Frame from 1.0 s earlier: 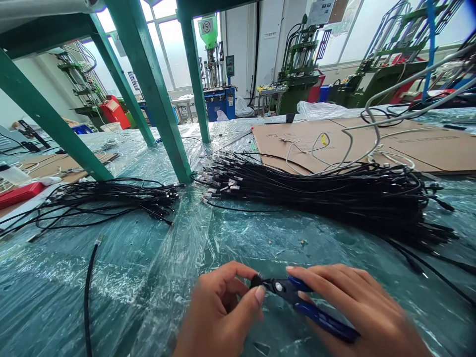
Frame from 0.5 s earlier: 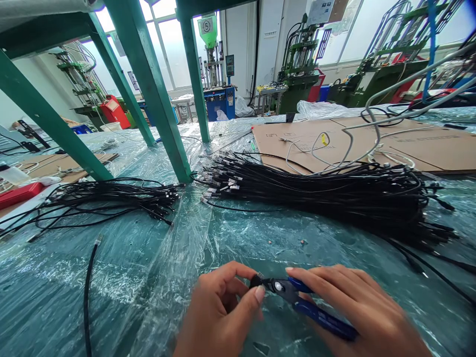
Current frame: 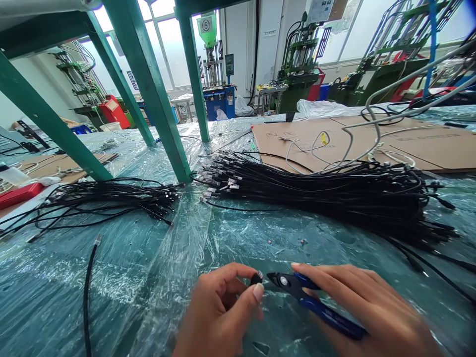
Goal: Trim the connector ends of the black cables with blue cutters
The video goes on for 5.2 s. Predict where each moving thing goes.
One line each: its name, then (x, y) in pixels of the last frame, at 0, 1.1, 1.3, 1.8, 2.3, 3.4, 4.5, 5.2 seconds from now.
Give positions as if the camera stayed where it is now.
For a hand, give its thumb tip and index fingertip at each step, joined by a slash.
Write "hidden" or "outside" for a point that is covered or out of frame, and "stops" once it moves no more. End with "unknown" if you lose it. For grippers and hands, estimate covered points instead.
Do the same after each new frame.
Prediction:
left hand: (265, 281)/(264, 287) (267, 279)/(269, 285) (263, 273)/(271, 285) (259, 268)/(273, 294) (262, 272)/(258, 314) (272, 272)/(279, 303) (267, 273)/(277, 306) (267, 277)/(276, 290)

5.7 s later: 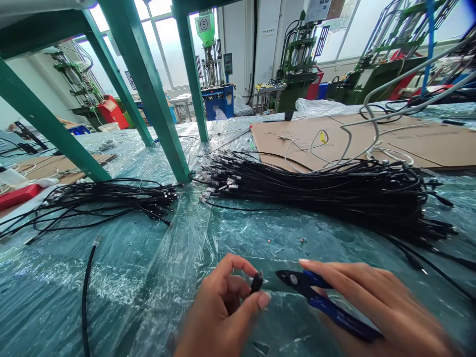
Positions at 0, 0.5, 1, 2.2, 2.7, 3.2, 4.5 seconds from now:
blue-handled cutters: (311, 292) (299, 291) (298, 294) (300, 295) (299, 296) (298, 296) (304, 292)
left hand: (274, 289)/(258, 279) (267, 275)/(268, 289) (268, 276)/(264, 287) (262, 275)/(268, 299) (268, 277)/(270, 302) stops
right hand: (320, 288)/(306, 267) (318, 283)/(295, 267) (318, 283)/(294, 270) (316, 283)/(294, 270) (320, 285)/(294, 273) (314, 291)/(294, 277) (321, 285)/(300, 270)

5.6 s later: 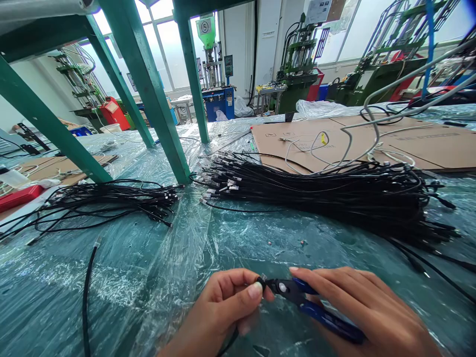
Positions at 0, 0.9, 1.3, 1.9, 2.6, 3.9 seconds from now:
blue-handled cutters: (300, 298) (308, 288) (308, 290) (302, 275) (299, 274) (297, 276)
black cable with connectors: (85, 302) (85, 301) (84, 303) (71, 320) (69, 333) (52, 305)
left hand: (267, 281)/(273, 303) (268, 276)/(280, 292) (273, 289)/(264, 294) (225, 245)/(229, 237) (198, 227)/(206, 231) (228, 265)/(232, 276)
right hand: (322, 289)/(298, 274) (320, 286)/(304, 265) (320, 286)/(305, 265) (310, 282)/(301, 257) (305, 286)/(300, 258) (311, 282)/(297, 256)

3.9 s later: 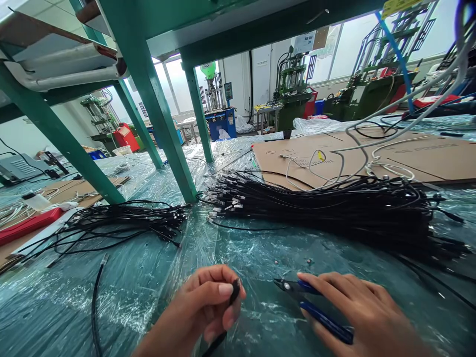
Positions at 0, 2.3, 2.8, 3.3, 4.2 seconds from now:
blue-handled cutters: (303, 297) hidden (296, 304) (310, 294) (318, 280)
black cable with connectors: (94, 317) (86, 235) hidden hidden hidden
left hand: (235, 284)/(239, 294) (169, 221)/(171, 210) (167, 256)/(170, 244) (171, 261)/(171, 253) (221, 239)/(221, 232)

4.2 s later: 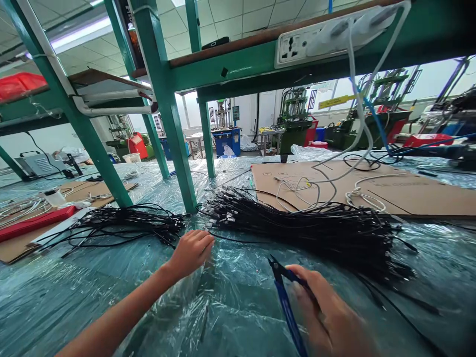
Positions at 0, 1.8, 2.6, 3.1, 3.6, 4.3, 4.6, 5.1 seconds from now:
blue-handled cutters: (281, 280) hidden (271, 302) (265, 313) stops
black cable with connectors: hidden (109, 275) (161, 290) (161, 296) (161, 298) stops
left hand: (214, 246)/(214, 240) (154, 280)/(167, 273) (232, 283)/(240, 292) (235, 293)/(243, 314) (236, 296)/(240, 323) (236, 296)/(237, 326) (236, 298)/(249, 312) (236, 297)/(237, 327)

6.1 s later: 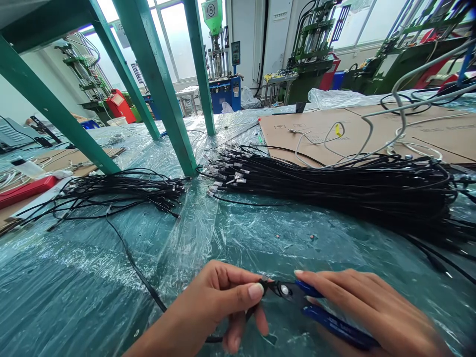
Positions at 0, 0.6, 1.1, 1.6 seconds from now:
left hand: (265, 283)/(280, 302) (269, 288)/(277, 315) (269, 287)/(282, 290) (268, 284)/(280, 306)

